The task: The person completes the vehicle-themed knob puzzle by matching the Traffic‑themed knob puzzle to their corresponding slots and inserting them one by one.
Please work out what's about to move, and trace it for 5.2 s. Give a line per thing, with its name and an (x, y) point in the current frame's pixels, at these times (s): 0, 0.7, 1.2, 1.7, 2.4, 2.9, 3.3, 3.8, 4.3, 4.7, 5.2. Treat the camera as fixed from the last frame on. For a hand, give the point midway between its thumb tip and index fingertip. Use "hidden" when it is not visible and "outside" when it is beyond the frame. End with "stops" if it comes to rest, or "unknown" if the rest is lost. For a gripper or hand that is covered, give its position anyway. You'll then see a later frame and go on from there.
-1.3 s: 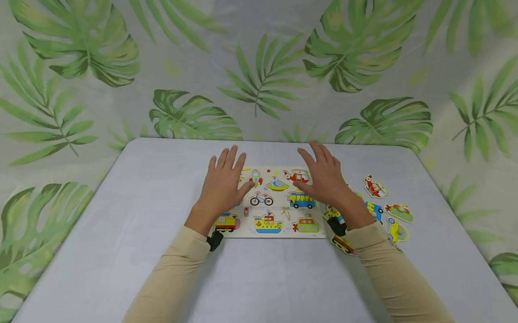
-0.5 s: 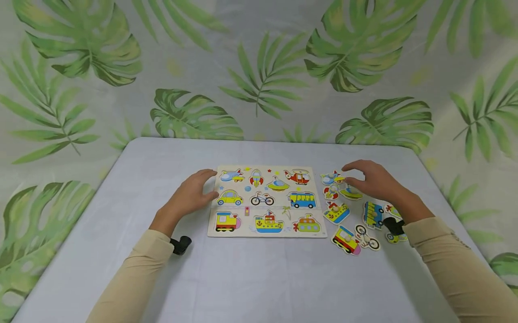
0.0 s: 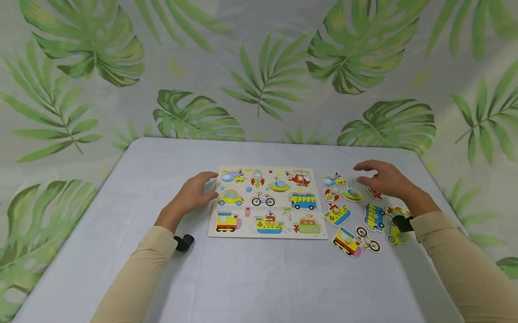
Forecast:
blue and yellow airplane puzzle piece: (333, 180) (333, 180) (333, 180) (333, 180) (333, 180) (330, 174) (310, 161) (273, 159) (250, 165) (243, 168) (239, 169)
left hand: (221, 183) (223, 189) (223, 196) stops
right hand: (357, 174) (360, 172) (353, 174) (343, 177) (333, 178) (332, 170) (313, 160) (277, 159) (256, 164) (248, 165) (244, 165)

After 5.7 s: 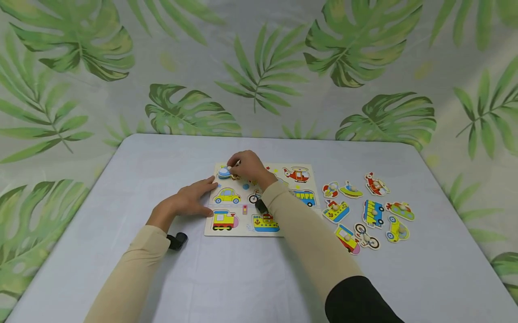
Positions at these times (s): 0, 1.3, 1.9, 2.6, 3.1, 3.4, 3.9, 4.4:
right hand: (233, 168) (233, 164) (301, 166) (334, 185) (333, 188) (333, 188) (329, 184) (328, 186)

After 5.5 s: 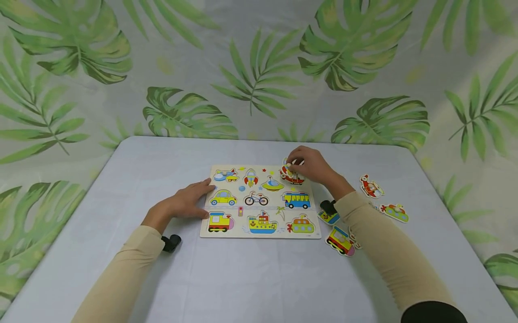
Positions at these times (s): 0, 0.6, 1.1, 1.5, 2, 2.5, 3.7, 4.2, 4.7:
red-finned rocket puzzle piece: (288, 170) (257, 170) (252, 178) stops
right hand: (291, 167) (260, 167) (255, 173) (254, 176) (254, 178) (261, 171) (337, 204) (331, 209) (332, 210)

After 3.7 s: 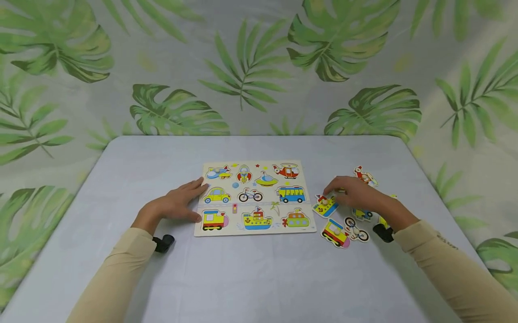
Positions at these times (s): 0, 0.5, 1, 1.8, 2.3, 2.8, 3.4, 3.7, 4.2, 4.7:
yellow and blue ship puzzle piece: (326, 206) (324, 207) (325, 209) (320, 198) (298, 193) (268, 213) (256, 222) stops
right hand: (330, 197) (325, 203) (325, 204) (322, 194) (302, 190) (272, 211) (260, 219) (259, 219) (259, 218) (264, 212)

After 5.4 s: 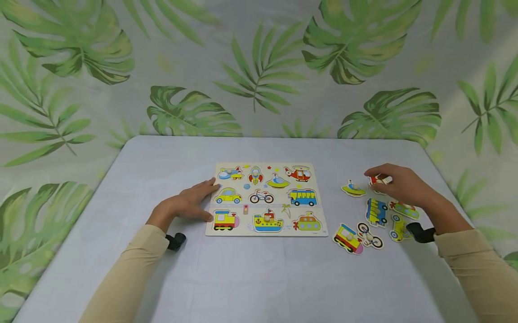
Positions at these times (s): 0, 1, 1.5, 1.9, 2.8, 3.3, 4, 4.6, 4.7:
yellow and blue flying saucer puzzle piece: (353, 189) (353, 189) (352, 189) (351, 190) (352, 189) (351, 189) (345, 178) (316, 168) (307, 167)
right hand: (368, 181) (360, 182) (353, 186) (354, 187) (355, 187) (355, 186) (351, 176) (321, 166) (312, 165)

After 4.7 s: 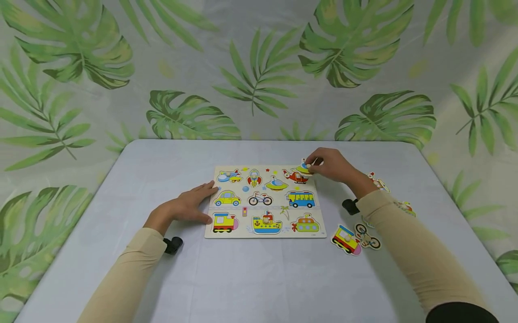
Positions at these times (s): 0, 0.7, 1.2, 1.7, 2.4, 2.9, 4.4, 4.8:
yellow and blue flying saucer puzzle piece: (305, 169) (276, 182) stops
right hand: (310, 167) (280, 180) (279, 182) (279, 183) (280, 180) (314, 164) (377, 184) (376, 184)

